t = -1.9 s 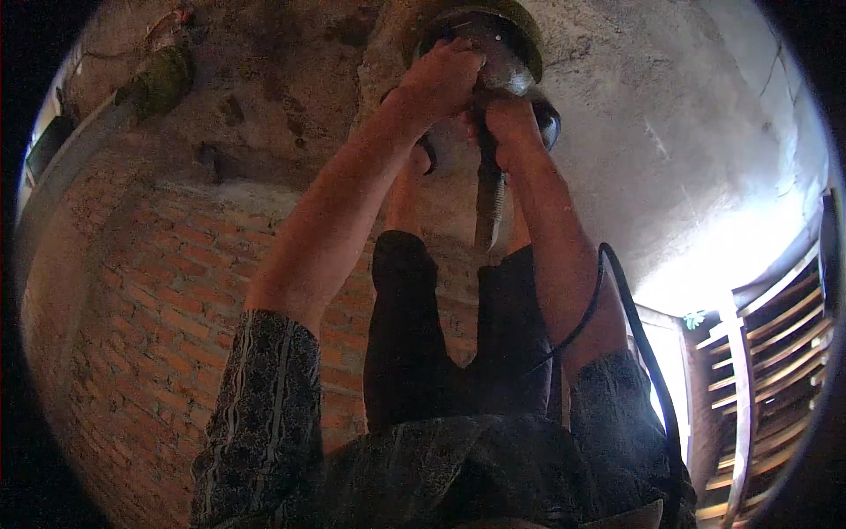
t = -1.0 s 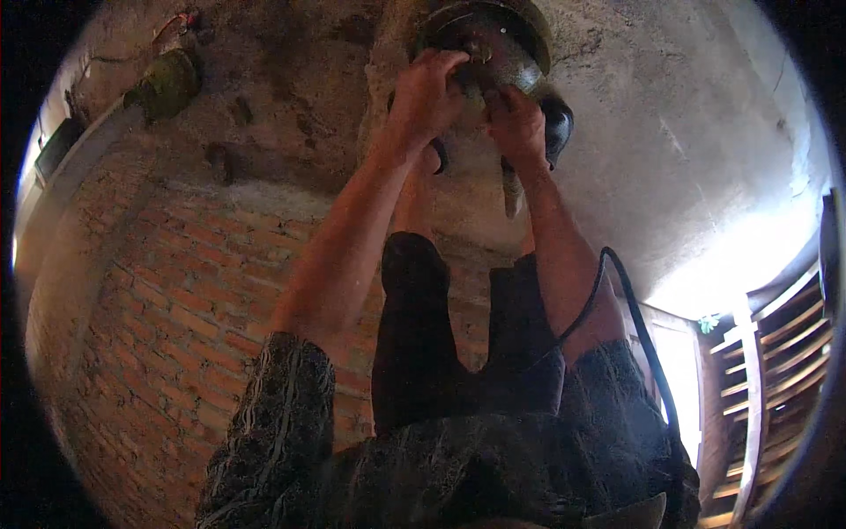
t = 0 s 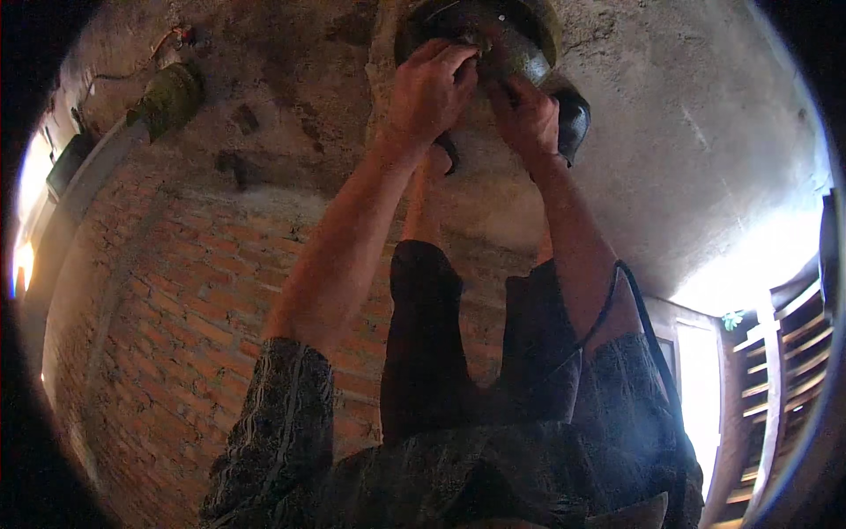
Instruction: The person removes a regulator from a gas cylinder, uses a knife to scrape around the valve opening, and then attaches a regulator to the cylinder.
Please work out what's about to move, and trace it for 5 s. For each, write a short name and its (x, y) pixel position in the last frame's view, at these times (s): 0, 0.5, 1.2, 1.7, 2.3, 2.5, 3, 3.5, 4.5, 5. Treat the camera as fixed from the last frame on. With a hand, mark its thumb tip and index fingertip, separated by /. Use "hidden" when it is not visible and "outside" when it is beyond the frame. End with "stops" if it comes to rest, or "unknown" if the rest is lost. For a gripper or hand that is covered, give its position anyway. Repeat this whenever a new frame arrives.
long dark-handled knife: (517, 106) (526, 108) (455, 230) (139, 197) (126, 147) (123, 155) (115, 92) (104, 125) (129, 121) (130, 122)
left hand: (473, 67)/(473, 50) (476, 64)/(477, 54) (360, 263)/(366, 257) (196, 264)/(207, 268) (126, 169)/(144, 166) (117, 166)/(134, 165) (144, 148)/(162, 143) (171, 131)/(179, 131) stops
right hand: (492, 90)/(500, 83) (500, 91)/(507, 87) (426, 237)/(441, 220) (141, 208)/(145, 194) (122, 138)/(125, 128) (124, 133)/(133, 122) (136, 98)/(140, 95) (120, 127)/(123, 119) (153, 122)/(155, 127) (153, 124)/(153, 130)

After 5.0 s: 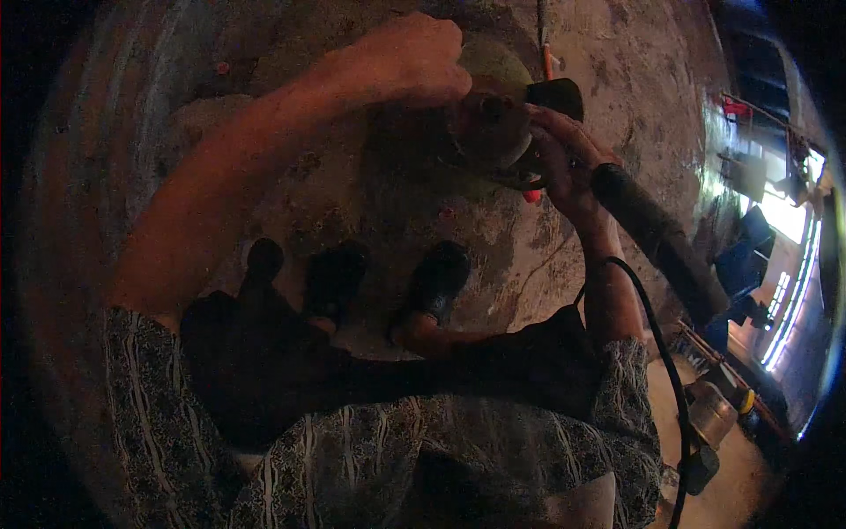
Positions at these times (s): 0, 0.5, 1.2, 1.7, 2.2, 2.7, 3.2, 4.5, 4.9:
long dark-handled knife: (624, 197) (639, 114) (588, 48) (508, 17) (513, 33) (513, 6) outside (505, 287) hidden
left hand: (450, 78)/(431, 71) (439, 84)/(430, 60) (408, 83)/(388, 63) (439, 88)/(450, 36) (436, 102)/(434, 54) (460, 99)/(460, 46) (441, 100)/(436, 71) (429, 100)/(425, 73) (408, 109)/(407, 82)
right hand: (545, 136)/(533, 112) (541, 118)/(532, 99) (513, 103)/(509, 83) (491, 63)/(483, 55) (484, 67)/(471, 54) (482, 68)/(476, 54) (461, 60)/(457, 57) (507, 301)/(522, 294) (530, 246)/(545, 227)

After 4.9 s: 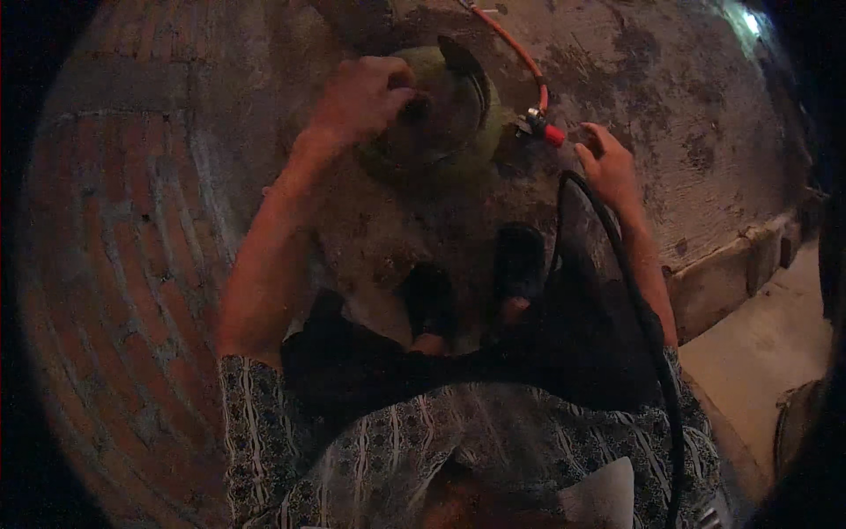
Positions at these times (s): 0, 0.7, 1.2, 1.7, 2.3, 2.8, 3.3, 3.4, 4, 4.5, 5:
gas regulator with red knob and orange hose: (542, 128) (542, 128) (542, 128) (542, 128) (542, 128) (542, 128) (542, 128) (542, 128) (526, 130) (472, 21) (450, 114)
left hand: (409, 93)/(403, 81) (409, 97)/(414, 87) (412, 111)/(403, 101) (389, 107)/(385, 103) (385, 102)/(378, 96) (394, 93)/(386, 81) (418, 105)/(413, 91) (415, 111)/(410, 94) (332, 133)/(312, 118) (413, 212)/(414, 241) (464, 205)/(468, 221)
right hand: (581, 146)/(585, 125) (596, 175)/(601, 158) (553, 78)/(549, 65) (437, 103)/(424, 98) (441, 99)/(434, 93) (416, 93)/(410, 86) (549, 81)/(539, 69) (559, 118)/(543, 98) (543, 142)/(525, 114) outside/(450, 8) (421, 121)/(429, 114)

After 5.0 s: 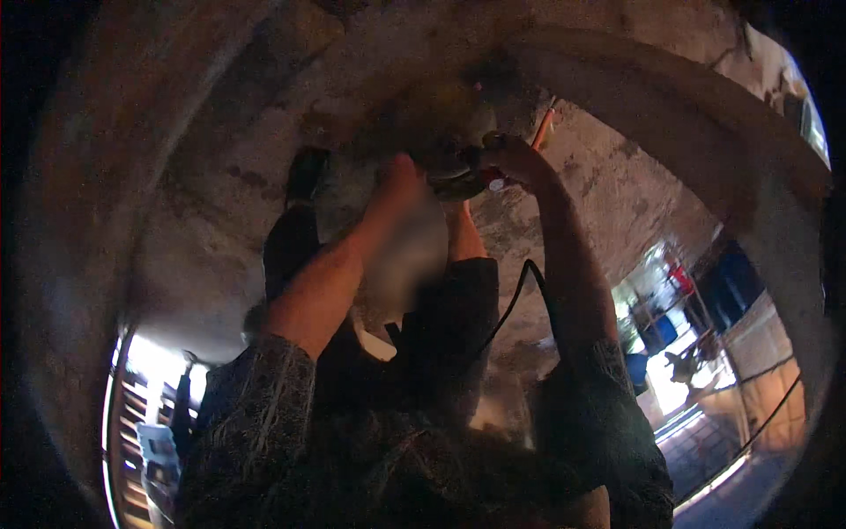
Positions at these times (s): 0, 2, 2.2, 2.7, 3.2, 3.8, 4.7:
gas regulator with red knob and orange hose: (484, 173) (493, 127) (483, 132) hidden hidden hidden hidden
left hand: (420, 165)/(407, 166) (452, 118)/(479, 96) (452, 124)/(474, 98) (449, 124)/(468, 101) (451, 124)/(466, 103) (451, 120)/(462, 102) (464, 114)/(458, 109)
right hand: (480, 159)/(482, 153) (487, 77)/(504, 63) (474, 85)/(498, 65) (470, 92)/(501, 69) (469, 89)/(498, 67) (469, 95)/(499, 75) (467, 99)/(494, 77)

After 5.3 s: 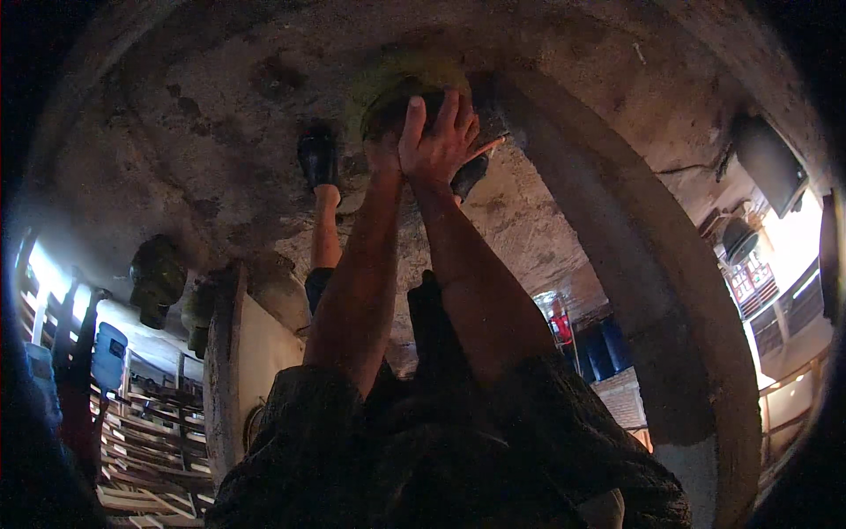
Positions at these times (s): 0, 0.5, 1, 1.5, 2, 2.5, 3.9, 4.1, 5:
left hand: (416, 119)/(407, 111) (418, 129)/(407, 111) (423, 118)/(411, 100) (426, 121)/(411, 102) (415, 127)/(404, 116) (391, 166)/(386, 160) (424, 152)/(383, 117) (429, 150)/(384, 114) (430, 166)/(422, 122)
right hand: (415, 100)/(457, 93) (412, 102)/(458, 93) (413, 94)/(459, 87) (416, 93)/(461, 84) (424, 99)/(460, 87) (414, 96)/(460, 84) (380, 130)/(405, 88) (383, 129)/(410, 88) (452, 160)/(452, 144)

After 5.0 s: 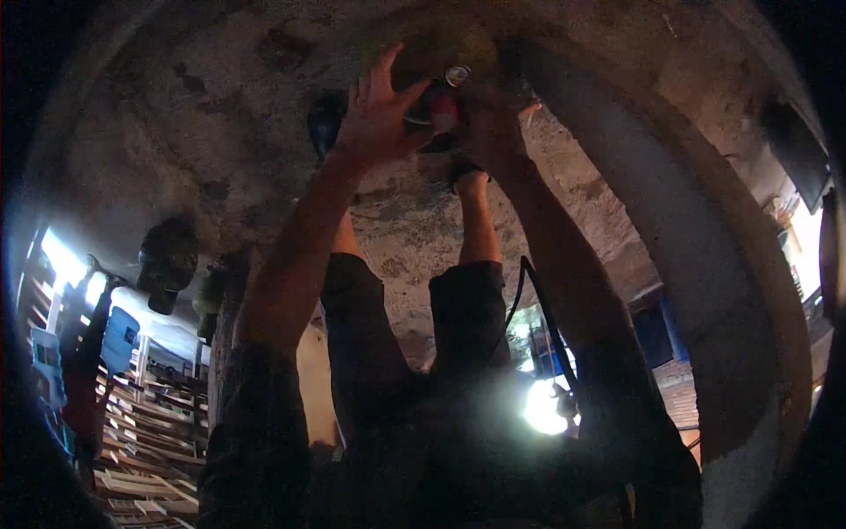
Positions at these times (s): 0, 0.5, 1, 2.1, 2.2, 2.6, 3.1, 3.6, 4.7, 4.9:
gas regulator with red knob and orange hose: (443, 106) (438, 108) (425, 108) stops
brick-shaped stone: (283, 49) (283, 49) (283, 49) (460, 68) (439, 83) (417, 75) (405, 70) (404, 69) (426, 64) (426, 64)
left hand: (438, 124)/(427, 77) (437, 118)/(439, 84) (443, 98)/(422, 69) (446, 116)/(436, 86) (443, 115)/(431, 86) (440, 111)/(420, 95) (438, 116)/(421, 103) (437, 116)/(409, 98) (441, 118)/(410, 102) (421, 123)/(392, 106)
right hand: (464, 120)/(464, 104) (457, 115)/(460, 103) (287, 58)/(282, 30) (456, 86)/(461, 46) (449, 91)/(459, 53) (422, 91)/(440, 50) (412, 79)/(430, 34) (405, 59)/(418, 31) (538, 128)/(539, 114) (519, 121)/(518, 110)

